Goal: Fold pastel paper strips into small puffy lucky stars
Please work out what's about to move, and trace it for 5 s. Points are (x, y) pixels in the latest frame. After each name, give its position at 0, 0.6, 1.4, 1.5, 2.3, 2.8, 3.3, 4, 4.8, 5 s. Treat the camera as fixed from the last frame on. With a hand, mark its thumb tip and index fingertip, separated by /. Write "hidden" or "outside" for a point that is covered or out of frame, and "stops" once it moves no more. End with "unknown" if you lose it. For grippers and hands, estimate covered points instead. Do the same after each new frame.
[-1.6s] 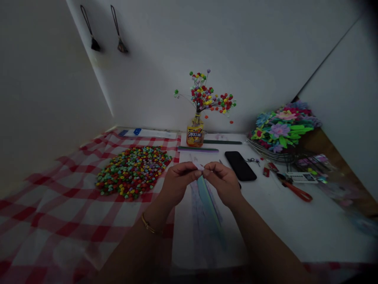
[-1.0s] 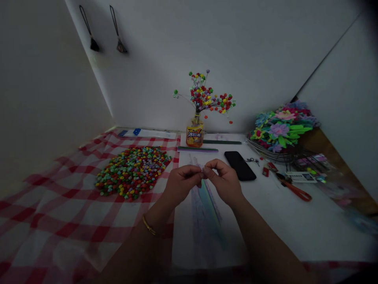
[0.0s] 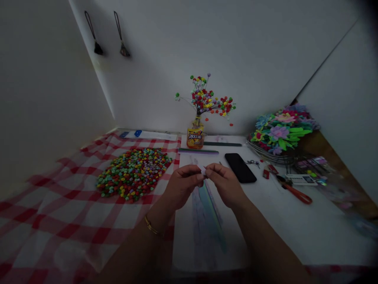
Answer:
left hand: (202, 177)/(200, 170) (200, 175)/(198, 167) (197, 171)/(197, 166) (196, 170)/(197, 166) (198, 174)/(198, 168) (196, 175)/(197, 169) (200, 178)/(200, 171) (199, 181)/(200, 173) (200, 180)/(201, 174) (197, 178)/(198, 172)
right hand: (206, 171)/(207, 175) (206, 172)/(207, 166) (206, 174)/(206, 173) (206, 174)/(206, 173) (204, 177)/(201, 176) (205, 177)/(203, 170) (202, 180)/(206, 175) (206, 182)/(206, 174) (205, 178)/(208, 175) (201, 183)/(204, 176)

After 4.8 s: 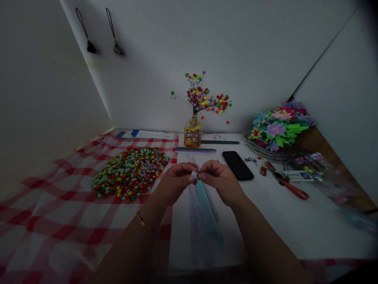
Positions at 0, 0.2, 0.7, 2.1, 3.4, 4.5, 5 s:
left hand: (194, 179)/(195, 173) (192, 176)/(193, 171) (195, 179)/(196, 172) (196, 183)/(199, 182) (197, 176)/(201, 172) (198, 171)/(196, 171) (197, 169)/(196, 169)
right hand: (200, 177)/(203, 174) (196, 182)/(199, 174) (196, 179)/(200, 176) (200, 178)/(198, 172) (200, 173)/(203, 174) stops

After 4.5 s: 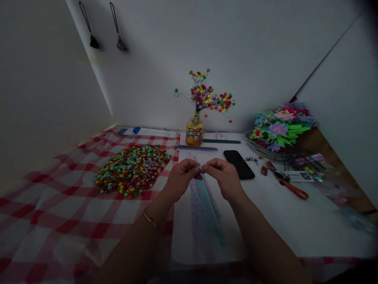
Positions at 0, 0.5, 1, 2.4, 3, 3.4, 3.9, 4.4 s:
left hand: (202, 168)/(199, 168) (200, 167)/(199, 166) (199, 167)/(199, 164) (199, 172)/(198, 164) (197, 167)/(195, 161) stops
right hand: (204, 167)/(206, 167) (203, 168)/(204, 169) (204, 168)/(203, 168) (202, 170)/(203, 173) (201, 170)/(200, 165) (202, 169)/(198, 165) (201, 169)/(200, 161) (202, 168)/(199, 167)

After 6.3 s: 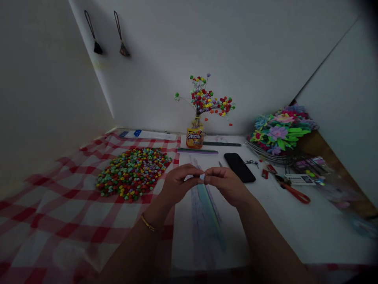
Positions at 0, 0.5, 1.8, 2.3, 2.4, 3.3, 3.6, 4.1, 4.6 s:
left hand: (202, 181)/(204, 174) (203, 184)/(204, 176) (200, 175)/(196, 168) (200, 175)/(198, 167) (200, 177)/(198, 167) (201, 179)/(201, 172) (203, 182)/(203, 173) (201, 180)/(200, 181) (198, 176)/(197, 180)

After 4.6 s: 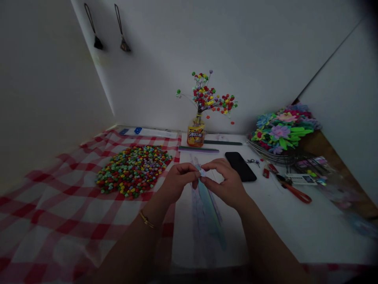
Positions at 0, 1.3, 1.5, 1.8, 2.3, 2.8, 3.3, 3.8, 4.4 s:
pale lavender folded paper star: (201, 171) (202, 179) (203, 177) (202, 174) (203, 169) (202, 171) stops
left hand: (200, 174)/(199, 178) (199, 180)/(198, 180) (200, 177)/(200, 178) (201, 176)/(199, 176) (203, 174)/(200, 169) (203, 171)/(201, 171) (204, 176)/(204, 172) (204, 173)/(204, 172) (203, 171)/(201, 175)
right hand: (203, 179)/(202, 170) (205, 182)/(204, 178) (204, 181)/(204, 176) (204, 179)/(203, 175) (205, 172)/(206, 172) (206, 172)/(206, 174) (207, 174)/(208, 175) (207, 171)/(206, 174) (207, 170)/(206, 174)

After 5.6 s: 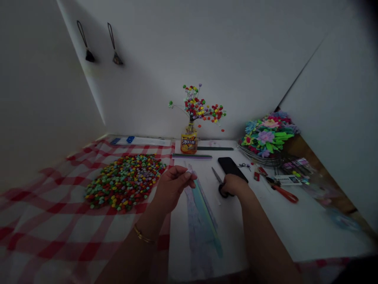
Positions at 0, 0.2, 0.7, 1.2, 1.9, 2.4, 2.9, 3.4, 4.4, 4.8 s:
pale lavender folded paper star: (190, 173) (189, 177) (184, 172) (184, 174) (185, 175) (189, 173) (185, 174) (186, 174) (198, 185) (196, 179)
black-handled scissors: (221, 183) (218, 180) (204, 176) (196, 177) (198, 177) (219, 175) (221, 181) (218, 184) hidden hidden
left hand: (189, 174)/(187, 173) (189, 178)/(186, 176) (183, 175)/(181, 171) (184, 174)/(182, 170) (187, 175)/(185, 171) (189, 175)/(188, 171) (185, 176)/(183, 172) (187, 176)/(183, 174) (199, 188)/(199, 181) (195, 179)/(197, 176)
right hand: (225, 192)/(224, 188) (222, 188)/(219, 184) (205, 202)/(201, 169) (201, 195)/(198, 170) (204, 188)/(201, 170) (218, 182)/(221, 177) (221, 187)/(226, 185) (215, 166)/(214, 169) (199, 183)/(200, 188) (199, 180)/(199, 184)

